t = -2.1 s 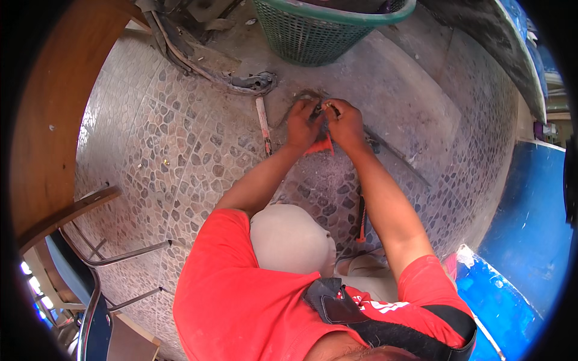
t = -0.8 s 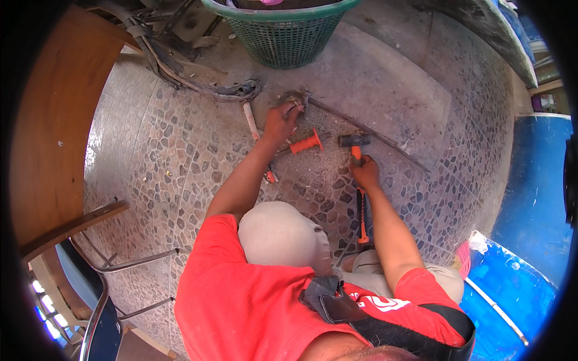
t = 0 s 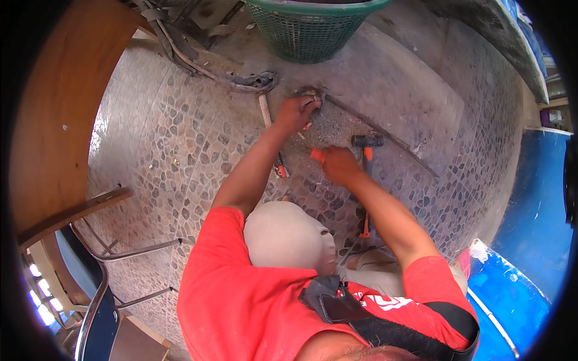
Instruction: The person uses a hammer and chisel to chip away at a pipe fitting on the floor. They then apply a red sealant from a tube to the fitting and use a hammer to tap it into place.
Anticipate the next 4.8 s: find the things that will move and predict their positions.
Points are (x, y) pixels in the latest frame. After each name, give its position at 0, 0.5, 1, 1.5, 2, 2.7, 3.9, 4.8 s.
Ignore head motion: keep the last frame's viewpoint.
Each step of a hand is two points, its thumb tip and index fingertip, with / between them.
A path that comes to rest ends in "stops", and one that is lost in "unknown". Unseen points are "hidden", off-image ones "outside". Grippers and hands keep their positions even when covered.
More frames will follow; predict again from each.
chisel with orange grip: (317, 154) (345, 130) (339, 125) (357, 128) (363, 131) (345, 126) (349, 128) (361, 131)
right hand: (326, 163)/(323, 154) (345, 147)/(350, 115) (337, 138)/(336, 110) (350, 139)/(361, 114) (354, 141)/(367, 119) (343, 140)/(349, 114) (344, 142)/(354, 115) (353, 140)/(366, 117)

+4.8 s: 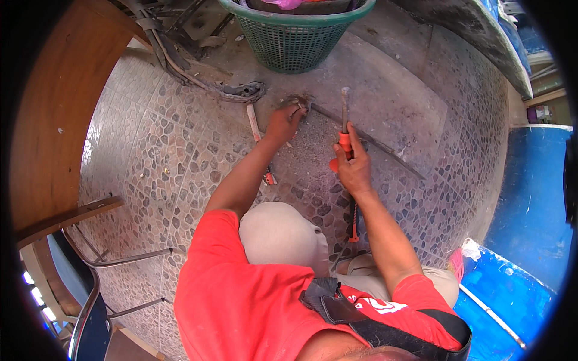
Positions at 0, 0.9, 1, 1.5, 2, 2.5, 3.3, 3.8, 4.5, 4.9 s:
chisel with orange grip: (344, 135) (320, 131) (322, 129) (318, 130) (337, 135) (338, 134) (335, 131) (323, 130) (317, 131) (317, 127)
right hand: (337, 146)/(349, 123) (321, 146)/(322, 120) (322, 144)/(324, 118) (320, 147)/(320, 120) (330, 147)/(340, 123) (333, 145)/(343, 122) (329, 144)/(339, 119) (322, 146)/(324, 120) (322, 149)/(319, 125) (321, 147)/(317, 123)

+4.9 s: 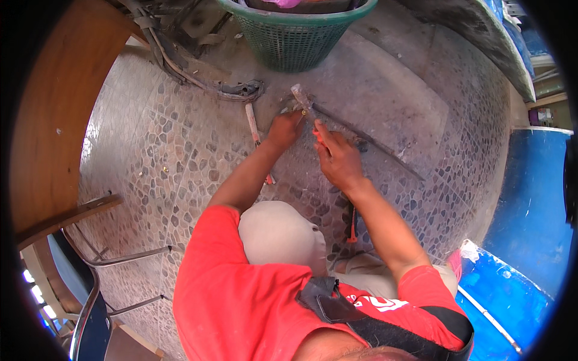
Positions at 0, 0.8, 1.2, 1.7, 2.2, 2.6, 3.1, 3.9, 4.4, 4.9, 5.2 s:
chisel with orange grip: (316, 128) (318, 137) (316, 136) (310, 131) (309, 132) (314, 132) (316, 130) (320, 170) (323, 175) stops
metal claw hammer head: (291, 107) (288, 108) (288, 108) (286, 107) (285, 109) (292, 108) (291, 105) (293, 104) (337, 115) (342, 118) (335, 112)
long metal screw: (303, 112) hidden hidden hidden hidden hidden hidden (296, 107) (339, 122) (347, 127) (346, 127)
left hand: (304, 120)/(302, 116) (301, 121)/(302, 116) (300, 121)/(302, 116) (300, 121)/(298, 117) (298, 119)/(298, 115) (301, 120)/(299, 115) (301, 117)/(302, 111) (302, 118)/(299, 102) (329, 120)/(336, 111) (334, 124)/(340, 114) (329, 117)/(334, 106)
right hand: (320, 148)/(317, 123) (319, 157)/(318, 135) (318, 154)/(318, 131) (314, 151)/(313, 127) (314, 152)/(312, 128) (316, 150)/(313, 126) (321, 150)/(318, 127) (319, 182)/(328, 164) (351, 135)/(348, 130) (351, 128)/(351, 124) (350, 129)/(351, 126)

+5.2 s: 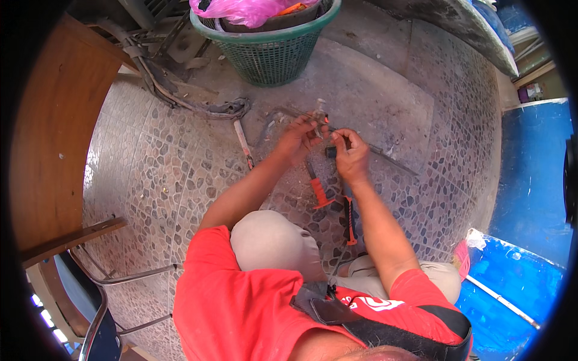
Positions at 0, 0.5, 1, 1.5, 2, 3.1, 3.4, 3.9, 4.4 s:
metal claw hammer head: (320, 119) (325, 121) (320, 121) (324, 121) (332, 121) (327, 138) (326, 132) (321, 126) (325, 122)
long metal screw: (331, 132) (332, 132) (335, 131) (331, 131) (345, 132) (331, 127) (359, 116) (347, 123) (355, 123)
left hand: (314, 124)/(318, 113) (318, 128)/(322, 114) (315, 125)/(319, 113) (315, 127)/(321, 115) (318, 121)/(323, 111) (332, 147)/(340, 136) (329, 141)/(333, 113) (324, 134)/(319, 105) (324, 133)/(313, 102)
right hand: (335, 133)/(337, 130) (333, 131)/(334, 129) (343, 128)/(339, 128) (330, 133)/(331, 132) (351, 128)/(350, 129) (333, 135)/(339, 121) (354, 121)/(356, 113) (346, 125)/(351, 119) (348, 125)/(354, 120)

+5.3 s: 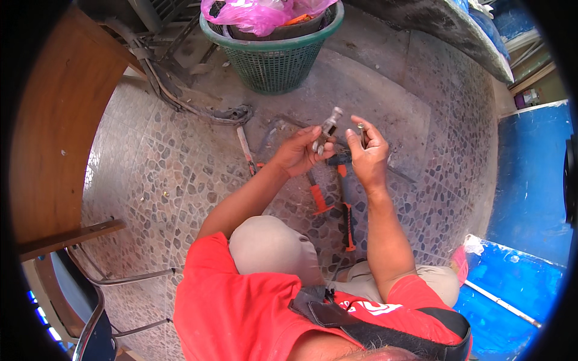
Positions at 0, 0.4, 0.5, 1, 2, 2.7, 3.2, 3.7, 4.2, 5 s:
metal claw hammer head: (328, 129) (338, 143) (337, 145) (343, 130) (332, 136) (330, 135) (330, 144) (331, 141) (332, 144) (337, 140)
long metal screw: (362, 134) (357, 143) (355, 145) (359, 140) (362, 129) (353, 143) (352, 145) (350, 142) (350, 140) (355, 138)
left hand: (315, 128)/(327, 130) (322, 129)/(338, 140) (322, 128)/(337, 140) (326, 135)/(332, 130) (322, 135)/(335, 133) (320, 135)/(335, 132) (322, 144)/(328, 139) (319, 143)/(327, 137) (322, 144)/(329, 137) (323, 137)/(334, 129)
right hand: (351, 134)/(351, 122) (351, 146)/(347, 131) (350, 147)/(347, 132) (342, 140)/(345, 134) (352, 129)/(347, 128) (340, 140)/(340, 136) (344, 144)/(344, 139) (344, 142)/(344, 135) (344, 138)/(343, 137) (348, 137)/(341, 139)

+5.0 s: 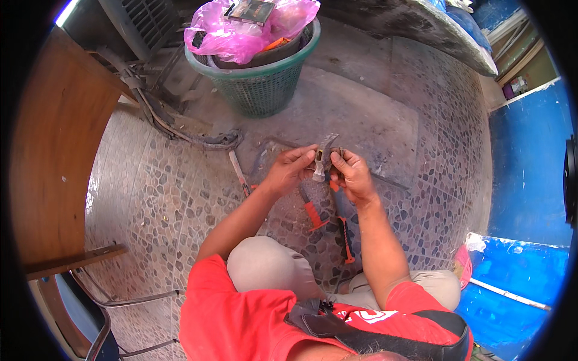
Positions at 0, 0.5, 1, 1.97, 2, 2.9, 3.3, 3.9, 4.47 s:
metal claw hammer head: (323, 157) (327, 157) (310, 154) (323, 156) (324, 156) (317, 153) (319, 152) (287, 166) (287, 175)
long metal screw: (340, 153) (340, 154) (336, 147) (336, 149) (338, 149) (346, 144) (368, 142) (328, 196) hidden
left hand: (310, 156)/(320, 147) (315, 162)/(321, 148) (313, 162)/(314, 143) (326, 165)/(326, 151) (327, 167)/(327, 152) (323, 165)/(322, 147) (324, 166)/(322, 148) (291, 174)/(287, 163) (276, 181)/(270, 172)
right hand: (334, 154)/(328, 156) (337, 153)/(326, 156) (339, 148)/(335, 149) (331, 146)/(336, 143) (330, 146)/(335, 144) (339, 145)/(346, 138) (358, 143)/(356, 132) (325, 197)/(325, 190) (319, 204)/(322, 205)

